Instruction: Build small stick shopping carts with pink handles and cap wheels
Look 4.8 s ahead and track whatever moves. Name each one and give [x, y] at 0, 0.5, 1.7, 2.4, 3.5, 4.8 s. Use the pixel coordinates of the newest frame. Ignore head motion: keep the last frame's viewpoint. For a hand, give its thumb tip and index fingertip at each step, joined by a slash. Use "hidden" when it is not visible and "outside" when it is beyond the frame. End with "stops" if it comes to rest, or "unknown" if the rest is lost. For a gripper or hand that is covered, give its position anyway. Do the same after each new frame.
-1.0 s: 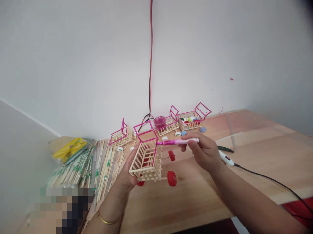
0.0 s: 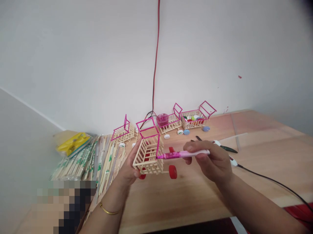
stick cart with red cap wheels: [150, 155] [149, 154] [150, 153] [154, 153] [158, 151] [156, 161]
pink and white paintbrush: [183, 154] [182, 150] [184, 152] [182, 137] [175, 128] [186, 139]
left hand: [137, 176]/[143, 138] [137, 176]/[144, 138] [139, 174]/[143, 137] [146, 178]/[143, 136] [150, 164]/[143, 140] [150, 162]/[149, 146]
right hand: [197, 156]/[189, 150] [196, 151]/[188, 147] [197, 153]/[189, 149] [194, 137]/[188, 134] [176, 142]/[181, 133] [193, 132]/[185, 134]

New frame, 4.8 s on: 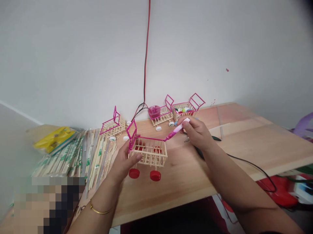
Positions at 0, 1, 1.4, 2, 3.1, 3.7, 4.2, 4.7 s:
stick cart with red cap wheels: [147, 152] [143, 150] [141, 150] [147, 153] [154, 160] [153, 159] [146, 154] [139, 147]
pink and white paintbrush: [177, 129] [178, 127] [179, 127] [178, 127] [164, 136] [166, 138] [178, 131] [178, 128]
left hand: [141, 154]/[140, 138] [135, 152]/[135, 136] [131, 154]/[135, 138] [136, 157]/[139, 138] [147, 164]/[150, 147] [146, 162]/[149, 146] [136, 156]/[141, 138] [130, 153]/[134, 135]
right hand: [184, 122]/[176, 125] [187, 120]/[179, 123] [191, 118]/[183, 121] [188, 122]/[181, 123] [171, 135]/[166, 135] [171, 136]/[167, 136] [186, 125]/[179, 127] [190, 128]/[183, 125]

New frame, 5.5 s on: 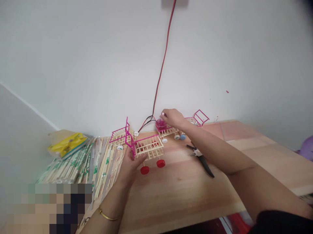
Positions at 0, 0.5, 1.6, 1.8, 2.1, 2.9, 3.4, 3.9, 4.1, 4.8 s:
stick cart with red cap wheels: [147, 148] [147, 147] [153, 153] [152, 154] [152, 153] [152, 152] [155, 154] [155, 153] [155, 153] [159, 157]
pink and white paintbrush: [162, 117] [161, 119] [182, 136] [182, 136] [182, 138] [182, 141] [183, 139] [183, 145] [184, 148] [183, 143]
left hand: [147, 154]/[141, 142] [146, 154]/[140, 142] [151, 163]/[143, 144] [149, 163]/[140, 144] [150, 161]/[142, 143] [153, 162]/[144, 143] [155, 167]/[144, 143] [154, 166]/[143, 142] [153, 165]/[142, 142] [155, 169]/[148, 145]
right hand: [162, 115]/[162, 116] [161, 118]/[162, 119] [193, 130]/[188, 132] [192, 132]/[187, 133] [191, 133]/[186, 135] [190, 137]/[186, 137] [190, 137]/[187, 136] [188, 142]/[185, 142] [189, 145]/[185, 146] [188, 142]/[185, 142]

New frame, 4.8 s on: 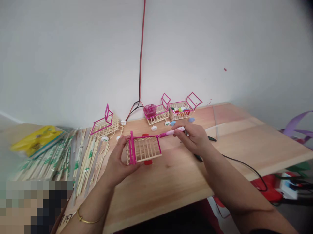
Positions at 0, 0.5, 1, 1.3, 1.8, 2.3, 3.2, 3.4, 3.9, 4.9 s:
stick cart with red cap wheels: [145, 148] [133, 144] [133, 146] [133, 146] [133, 146] [132, 145] [134, 147] [134, 146] [131, 142] [134, 140]
pink and white paintbrush: [171, 133] [175, 130] [173, 125] [173, 126] [172, 126] [173, 133] [173, 126] [173, 126] [171, 134] [173, 133]
left hand: [140, 161]/[132, 136] [131, 154]/[121, 132] [125, 156]/[123, 136] [125, 156]/[124, 136] [126, 155]/[126, 137] [125, 154]/[125, 135] [127, 156]/[125, 136] [128, 155]/[126, 135] [127, 151]/[122, 132] [134, 150]/[123, 134]
right hand: [176, 131]/[173, 131] [184, 127]/[180, 126] [185, 124]/[180, 122] [183, 125]/[179, 123] [183, 125]/[179, 123] [184, 131]/[179, 128] [184, 125]/[179, 123] [184, 125]/[178, 123] [182, 132]/[177, 130] [183, 130]/[179, 127]

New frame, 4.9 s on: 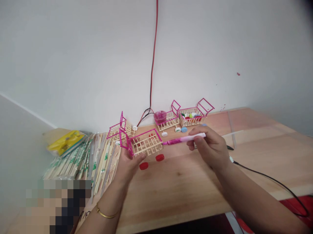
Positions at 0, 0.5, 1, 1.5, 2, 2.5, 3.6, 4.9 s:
stick cart with red cap wheels: [145, 144] [148, 147] [148, 150] [146, 145] [145, 144] [143, 143] [148, 147] [157, 157]
pink and white paintbrush: [184, 139] [178, 125] [173, 128] [174, 131] [176, 132] [165, 111] [174, 113] [163, 146]
left hand: [145, 154]/[136, 139] [154, 156]/[139, 142] [148, 166]/[141, 143] [151, 156]/[141, 145] unknown
right hand: [194, 137]/[190, 134] [183, 133]/[182, 126] [179, 136]/[177, 128] [181, 134]/[178, 128] [183, 137]/[182, 131] [167, 108]/[166, 108] [179, 115]/[177, 112] [169, 150]/[164, 145]

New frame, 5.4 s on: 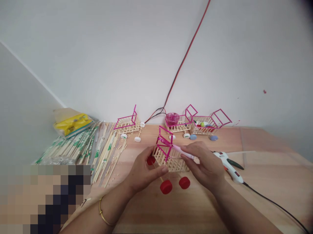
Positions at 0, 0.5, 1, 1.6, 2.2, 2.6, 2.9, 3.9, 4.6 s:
stick cart with red cap wheels: [169, 159] [158, 149] [161, 148] [162, 148] [161, 147] [159, 148] [156, 145] [159, 142] [156, 140]
pink and white paintbrush: [180, 151] [198, 144] [175, 151] [180, 149] [181, 148] [177, 151] [191, 152] [183, 156] [195, 139]
left hand: [169, 168]/[165, 150] [163, 161]/[151, 146] [165, 163]/[152, 142] [165, 163]/[151, 143] [165, 163]/[151, 143] [164, 160]/[150, 142] [161, 156]/[150, 146] [159, 156]/[149, 142] [156, 155]/[146, 140]
right hand: [182, 156]/[179, 149] [202, 155]/[210, 147] [181, 159]/[179, 154] [186, 158]/[185, 153] [186, 157]/[187, 153] [185, 160]/[185, 155] [202, 159]/[201, 152] [191, 163]/[191, 158] [202, 145]/[202, 139]

